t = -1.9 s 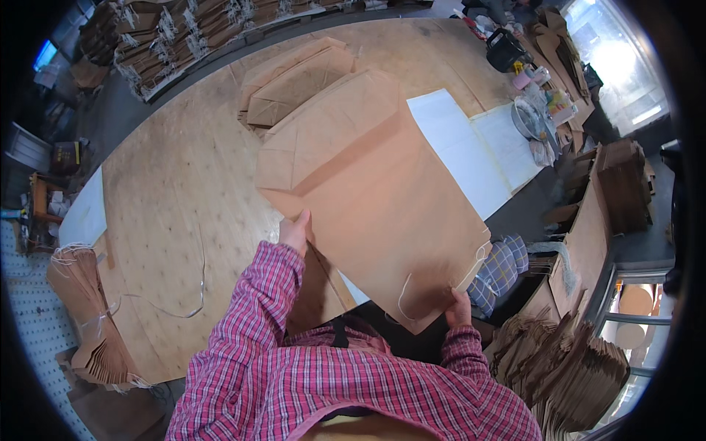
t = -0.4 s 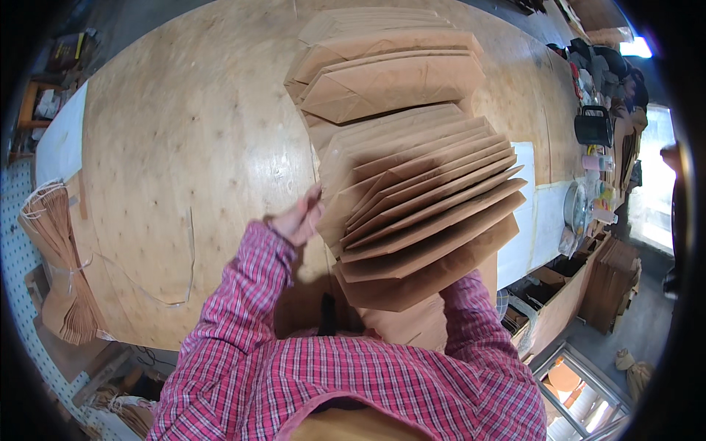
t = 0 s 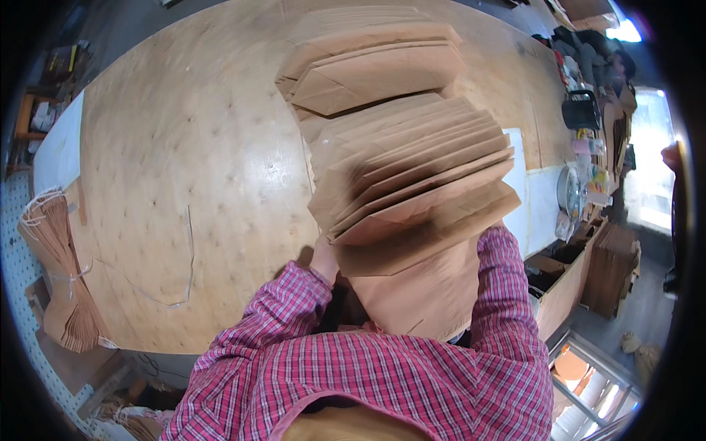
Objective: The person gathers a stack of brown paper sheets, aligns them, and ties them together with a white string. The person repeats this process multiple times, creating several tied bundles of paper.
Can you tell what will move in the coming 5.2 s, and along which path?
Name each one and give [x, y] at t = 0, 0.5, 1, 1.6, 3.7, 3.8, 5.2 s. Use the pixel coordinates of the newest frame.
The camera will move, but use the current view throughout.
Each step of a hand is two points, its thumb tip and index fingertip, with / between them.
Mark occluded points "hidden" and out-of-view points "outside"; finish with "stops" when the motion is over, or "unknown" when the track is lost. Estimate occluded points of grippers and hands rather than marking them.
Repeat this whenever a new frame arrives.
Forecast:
stack of brown paper bags: [408, 220] [380, 247] [371, 260] [204, 310] [209, 375] [211, 374] [206, 355]
left hand: [342, 229]/[352, 221] [275, 280]/[278, 269] [259, 287]/[258, 267] [201, 304]/[211, 300] [156, 369]/[122, 347] [156, 368]/[121, 346] [154, 369]/[129, 362]
right hand: [473, 186]/[480, 175] [420, 203]/[435, 185] [451, 265]/[480, 237] [187, 387]/[172, 389] [376, 366]/[352, 297] [379, 362]/[358, 293] [377, 386]/[366, 329]

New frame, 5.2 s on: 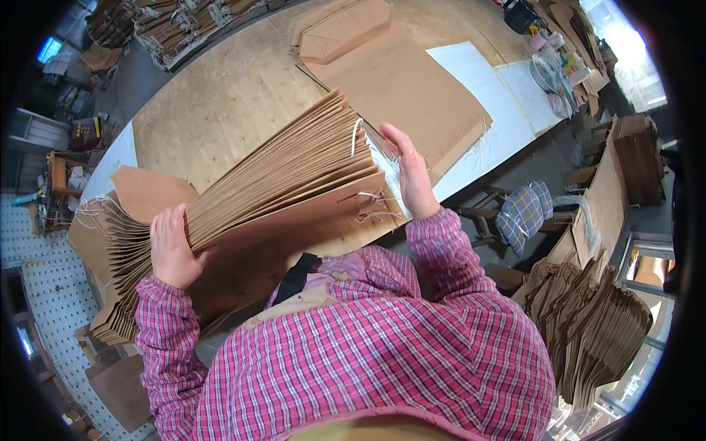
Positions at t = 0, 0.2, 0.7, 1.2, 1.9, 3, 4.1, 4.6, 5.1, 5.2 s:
stack of brown paper bags: [259, 207] [258, 206] [259, 205] [262, 201] [258, 199] [261, 201] [264, 203] [263, 202] [248, 208] [222, 222]
left hand: [204, 246]/[183, 205] [205, 248]/[182, 205] [201, 252]/[183, 205] [201, 251]/[184, 206] [201, 253]/[184, 208] [207, 243]/[188, 223] [210, 237]/[188, 219] [208, 239]/[187, 219] [209, 233]/[194, 219] [205, 227]/[197, 216]
right hand: [406, 145]/[382, 122] [394, 154]/[364, 122] [375, 146]/[357, 139] [346, 133]/[337, 127] [331, 138]/[336, 124] [404, 91]/[369, 83] [352, 158]/[352, 153] [360, 150]/[359, 141] [304, 216]/[290, 126] [261, 225]/[217, 170]

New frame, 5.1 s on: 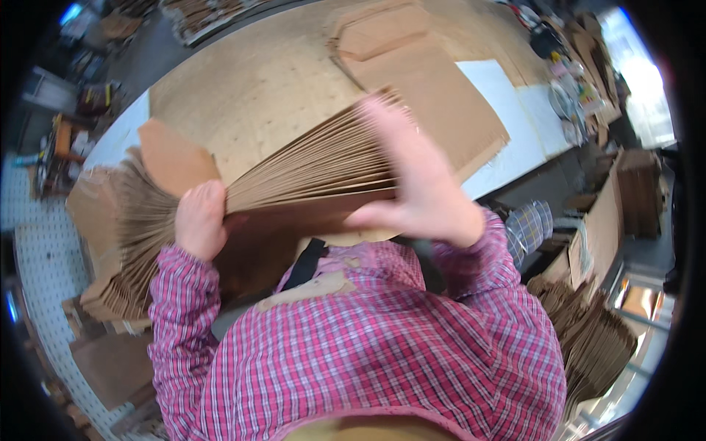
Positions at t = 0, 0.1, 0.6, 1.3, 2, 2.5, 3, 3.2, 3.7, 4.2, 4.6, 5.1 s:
stack of brown paper bags: [281, 193] [256, 203] [243, 220] [307, 196] [274, 189] [274, 182] [273, 184] [273, 184] [259, 185] [274, 186] [279, 198] [269, 183]
left hand: [235, 214]/[223, 197] [233, 207]/[227, 195] [163, 238]/[170, 236] [245, 190]/[249, 180] [238, 260]/[192, 225] [173, 248]/[179, 211] [174, 147]/[204, 128] [185, 132]/[218, 121] [225, 81]/[256, 79] [274, 84]/[287, 102] [220, 140]/[237, 146] [186, 149]/[212, 134]
right hand: [359, 208]/[359, 118] [301, 212]/[266, 149] [326, 186]/[319, 169] [380, 198]/[373, 167] [273, 196]/[269, 170] [281, 202]/[273, 173] [283, 210]/[271, 173] [281, 212]/[268, 166] [271, 205]/[247, 150] [268, 196]/[242, 152] [273, 213]/[240, 144] [278, 197]/[240, 128]

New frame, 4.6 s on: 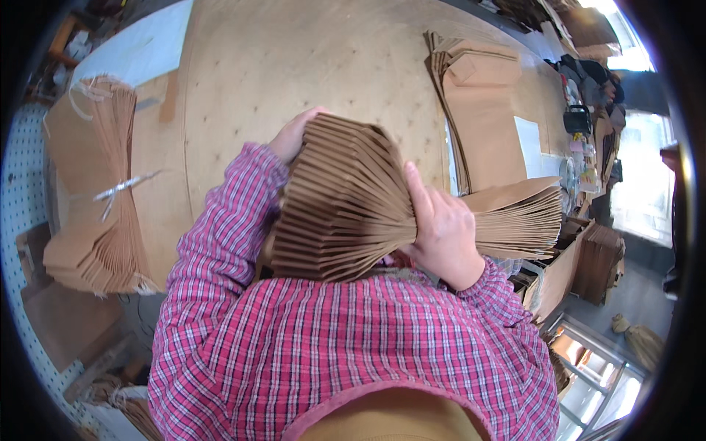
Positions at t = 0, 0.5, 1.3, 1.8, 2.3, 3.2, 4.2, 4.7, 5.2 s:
stack of brown paper bags: [406, 220] [405, 203] [396, 195] [404, 196] [408, 200] [408, 217] [408, 227] [407, 228] [401, 224]
left hand: [320, 109]/[338, 125] [297, 109]/[319, 99] [315, 269]/[311, 251] [311, 246]/[310, 242] [313, 230]/[307, 210] [309, 207]/[305, 201] [327, 182]/[325, 171] [333, 162]/[332, 156] [323, 166]/[321, 134]
right hand: [399, 235]/[414, 160] [396, 214]/[407, 134] [400, 189]/[409, 115] [403, 192]/[411, 121] [404, 201]/[416, 130] [407, 222]/[418, 151] [405, 238]/[414, 167] [396, 242]/[412, 172] [395, 243]/[400, 179]

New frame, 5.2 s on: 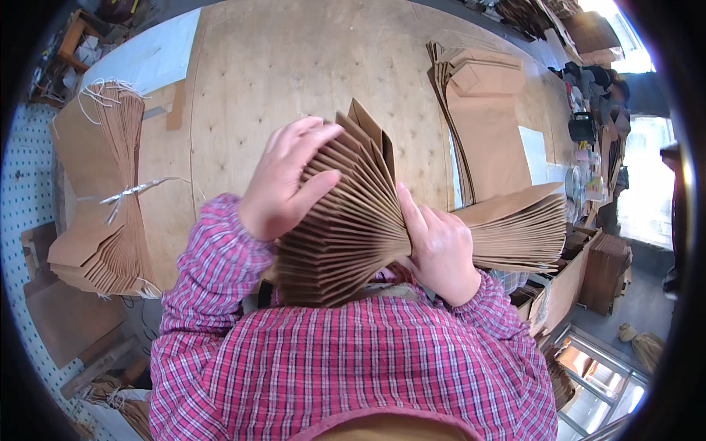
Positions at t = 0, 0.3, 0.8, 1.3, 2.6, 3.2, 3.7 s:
stack of brown paper bags: [403, 232] [412, 218] [422, 230] [401, 242] [255, 203] [274, 210] [280, 197]
left hand: [323, 172]/[322, 140] [268, 269]/[265, 267] [310, 281]/[309, 286] [300, 280]/[299, 277] [229, 207]/[205, 210] [196, 199]/[195, 194] [205, 127]/[179, 99]
right hand: [397, 251]/[401, 186] [453, 236]/[460, 223] [459, 259]/[469, 245] [499, 377]/[543, 352] [333, 202]/[352, 160] [339, 201]/[354, 173] [324, 122]/[334, 89]

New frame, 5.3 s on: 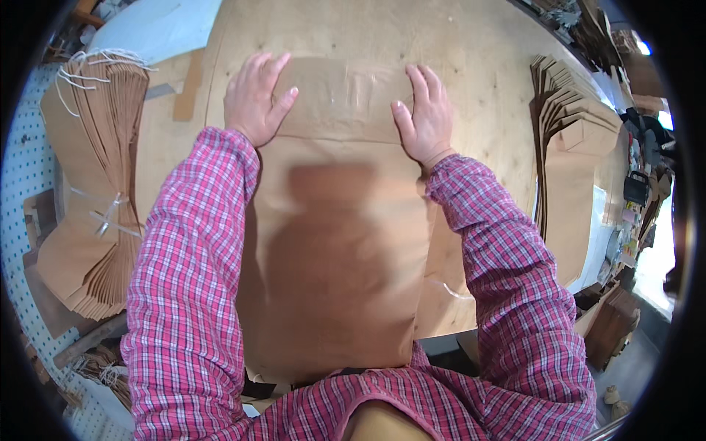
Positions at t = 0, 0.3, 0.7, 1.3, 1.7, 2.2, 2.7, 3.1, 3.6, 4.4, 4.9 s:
stack of brown paper bags: [336, 209] [339, 203] [330, 260] [330, 251] [334, 186] stops
stack of brown paper bags: [571, 182] [571, 182] [571, 182] [571, 182] [571, 182] [571, 182] [571, 182] [566, 192] [566, 180] [590, 194] [572, 273]
left hand: [294, 88]/[286, 56] [285, 92]/[274, 56] [231, 208]/[200, 185] [248, 275]/[241, 277] [279, 310]/[262, 277] [283, 320]/[288, 292] [409, 300]/[407, 273] [505, 182]/[487, 173] [514, 140]/[500, 139] [500, 160]/[492, 159] [479, 257]/[474, 256]
right hand: [393, 101]/[410, 66] [391, 108]/[413, 71] [413, 225]/[445, 195] [400, 272]/[415, 275] [381, 316]/[399, 289] [367, 332]/[361, 306] [521, 258]/[523, 246] [566, 189]/[578, 185] [572, 173]/[568, 174] [609, 177]/[612, 171] [601, 286]/[616, 274]

